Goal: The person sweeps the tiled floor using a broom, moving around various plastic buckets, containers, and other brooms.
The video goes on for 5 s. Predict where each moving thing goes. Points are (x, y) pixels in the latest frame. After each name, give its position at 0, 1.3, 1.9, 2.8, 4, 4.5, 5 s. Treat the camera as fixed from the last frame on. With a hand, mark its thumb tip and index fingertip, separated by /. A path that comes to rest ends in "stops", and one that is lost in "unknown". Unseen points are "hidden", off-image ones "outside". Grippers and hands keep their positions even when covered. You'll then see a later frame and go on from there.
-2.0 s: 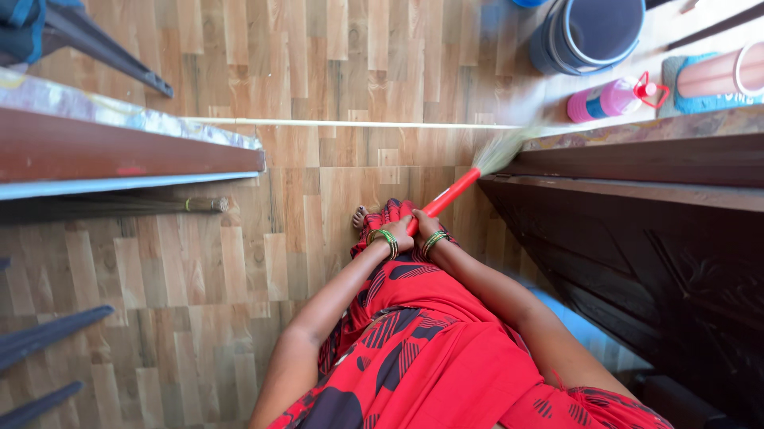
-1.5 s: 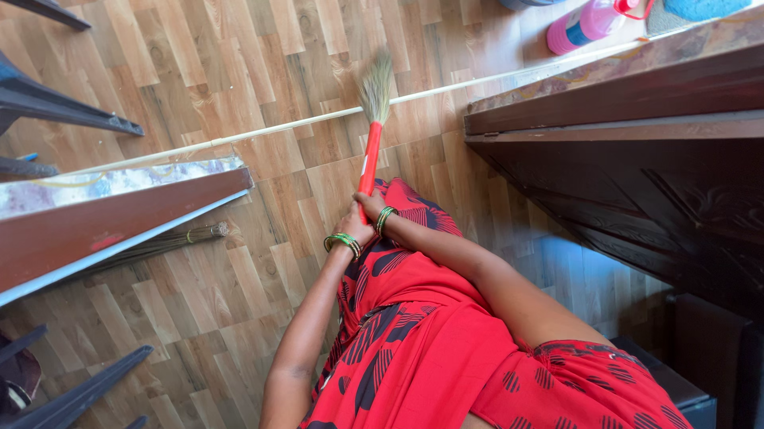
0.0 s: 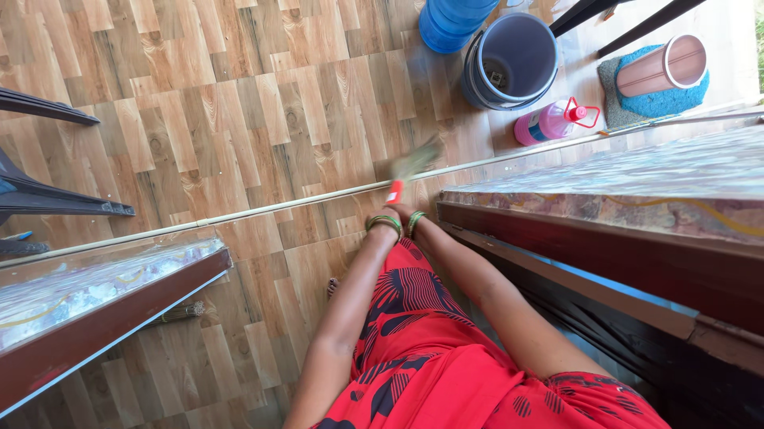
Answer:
grass broom with red handle: (398, 184) (381, 149) (396, 174) (396, 145) (369, 67) outside outside
left hand: (398, 222)/(390, 204) (379, 233)/(366, 214) (401, 204)/(396, 189) (361, 211)/(352, 182) (361, 146)/(347, 126) (387, 108)/(365, 82) (387, 85)/(360, 80)
right hand: (382, 198)/(382, 205) (369, 204)/(370, 205) (385, 177)/(383, 184) (357, 178)/(369, 178) (343, 114)/(356, 115) (371, 82)/(387, 60) (358, 72)/(365, 51)

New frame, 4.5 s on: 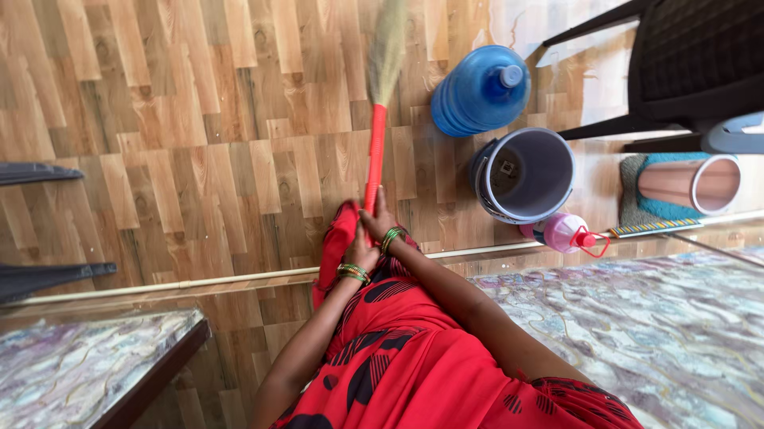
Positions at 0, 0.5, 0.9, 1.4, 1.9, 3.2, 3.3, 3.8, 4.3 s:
grass broom with red handle: (380, 111) (331, 108) (371, 88) (293, 62) (384, 208) (385, 104) (364, 84) (370, 181) (333, 215)
left hand: (374, 245)/(355, 213) (378, 219)/(351, 202) (397, 181)/(376, 165) (407, 121)/(379, 122) (449, 103)/(452, 104) (470, 62)/(475, 57) (463, 51)/(467, 46) (425, 43)/(424, 42) (366, 151)/(365, 145)
right hand: (361, 213)/(383, 185) (349, 198)/(360, 168) (368, 163)/(388, 136) (369, 125)/(362, 95) (426, 151)/(400, 146) (440, 102)/(425, 86) (431, 86)/(416, 70) (414, 99)/(386, 105) (369, 182)/(355, 182)

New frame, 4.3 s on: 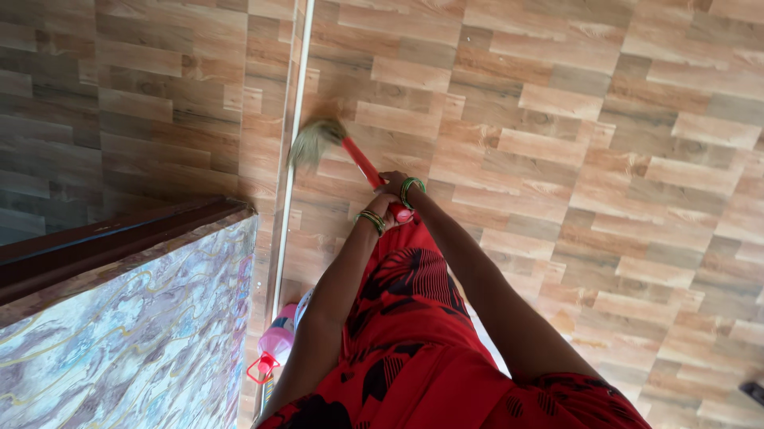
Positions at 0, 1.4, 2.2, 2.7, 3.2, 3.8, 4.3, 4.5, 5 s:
grass broom with red handle: (347, 143) (497, 143) (562, 188) (421, 91) (543, 89) (391, 50) (534, 57) outside (479, 20)
left hand: (400, 197)/(406, 196) (457, 254)/(451, 214) (475, 260)/(481, 232) (439, 183)/(428, 169) (449, 171)/(459, 137) (403, 128)/(384, 114) (438, 147)/(447, 118) (432, 137)/(418, 99) (457, 110)/(448, 85)
right hand: (370, 191)/(375, 175) (453, 218)/(472, 209) (492, 224)/(510, 224) (421, 170)/(432, 155) (463, 135)/(478, 136) (380, 105)/(391, 93) (452, 104)/(475, 108) (419, 97)/(445, 80) (444, 75)/(452, 75)

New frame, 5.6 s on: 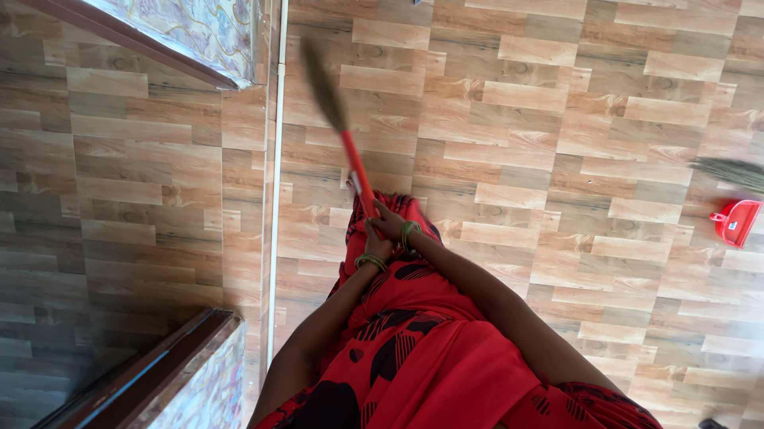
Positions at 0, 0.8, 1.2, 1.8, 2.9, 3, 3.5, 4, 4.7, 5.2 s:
grass broom with red handle: (346, 136) (360, 76) (377, 58) outside (454, 109) (472, 112) (449, 88) (570, 97) (559, 94) outside
left hand: (395, 236)/(374, 210) (369, 200)/(348, 173) (366, 140)/(349, 115) (390, 73)/(378, 58) (403, 168)/(410, 146) (400, 170)/(409, 150) (437, 145)/(429, 145) (474, 168)/(476, 148) (499, 135)/(508, 111) (492, 58)/(481, 24)
right hand: (367, 219)/(375, 196) (348, 172)/(363, 151) (351, 121)/(363, 118) (359, 54)/(369, 44) (401, 143)/(420, 152) (408, 140)/(429, 152) (405, 134)/(426, 133) (487, 134)/(506, 143) (500, 108)/(502, 117) (477, 19)/(495, 11)

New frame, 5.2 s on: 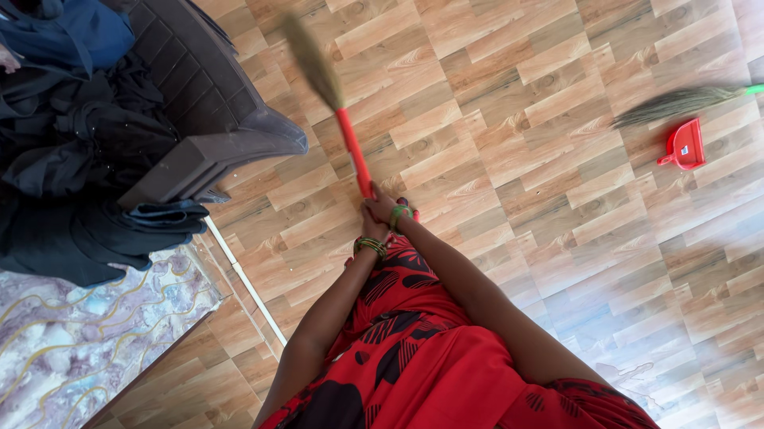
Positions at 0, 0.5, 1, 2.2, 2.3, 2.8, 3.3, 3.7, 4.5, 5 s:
grass broom with red handle: (341, 114) (451, 137) (298, 64) outside outside outside outside outside (634, 28) outside
left hand: (392, 214)/(366, 192) (399, 213)/(393, 185) (357, 165)/(340, 149) (380, 67)/(356, 49) (387, 56)/(371, 37) (397, 51)/(411, 36) (411, 28)/(410, 15) (447, 19)/outside (525, 32)/(552, 22) (484, 7)/outside
right hand: (361, 196)/(371, 174) (397, 183)/(408, 185) (326, 148)/(337, 127) (357, 38)/(372, 28) (364, 32)/(373, 36) (419, 13)/(431, 28) (394, 3)/(406, 11) outside/(475, 6) (566, 16)/(568, 30) outside

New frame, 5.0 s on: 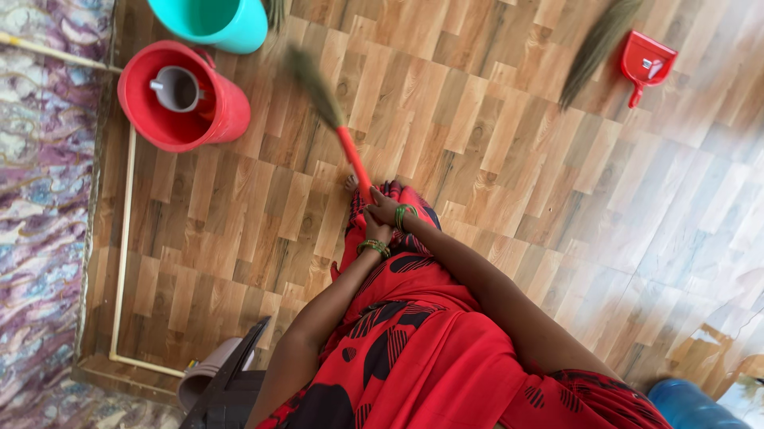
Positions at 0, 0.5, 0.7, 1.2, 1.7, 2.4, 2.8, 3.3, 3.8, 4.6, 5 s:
grass broom with red handle: (343, 132) (412, 87) (371, 55) (377, 96) (307, 53) outside (399, 45) outside outside outside outside
left hand: (395, 214)/(363, 201) (383, 191)/(372, 162) (372, 184)/(353, 157) (365, 179)/(353, 155) (348, 158)/(324, 141) (362, 127)/(347, 102) (383, 124)/(371, 97) (370, 79)/(347, 60) (365, 49)/(364, 28) (320, 9)/outside outside
right hand: (364, 200)/(373, 178) (371, 164)/(393, 151) (352, 155)/(375, 133) (348, 153)/(364, 144) (322, 143)/(337, 120) (339, 92)/(362, 68) (365, 98)/(381, 94) (347, 47)/(365, 27) (359, 27)/(380, 28) outside outside

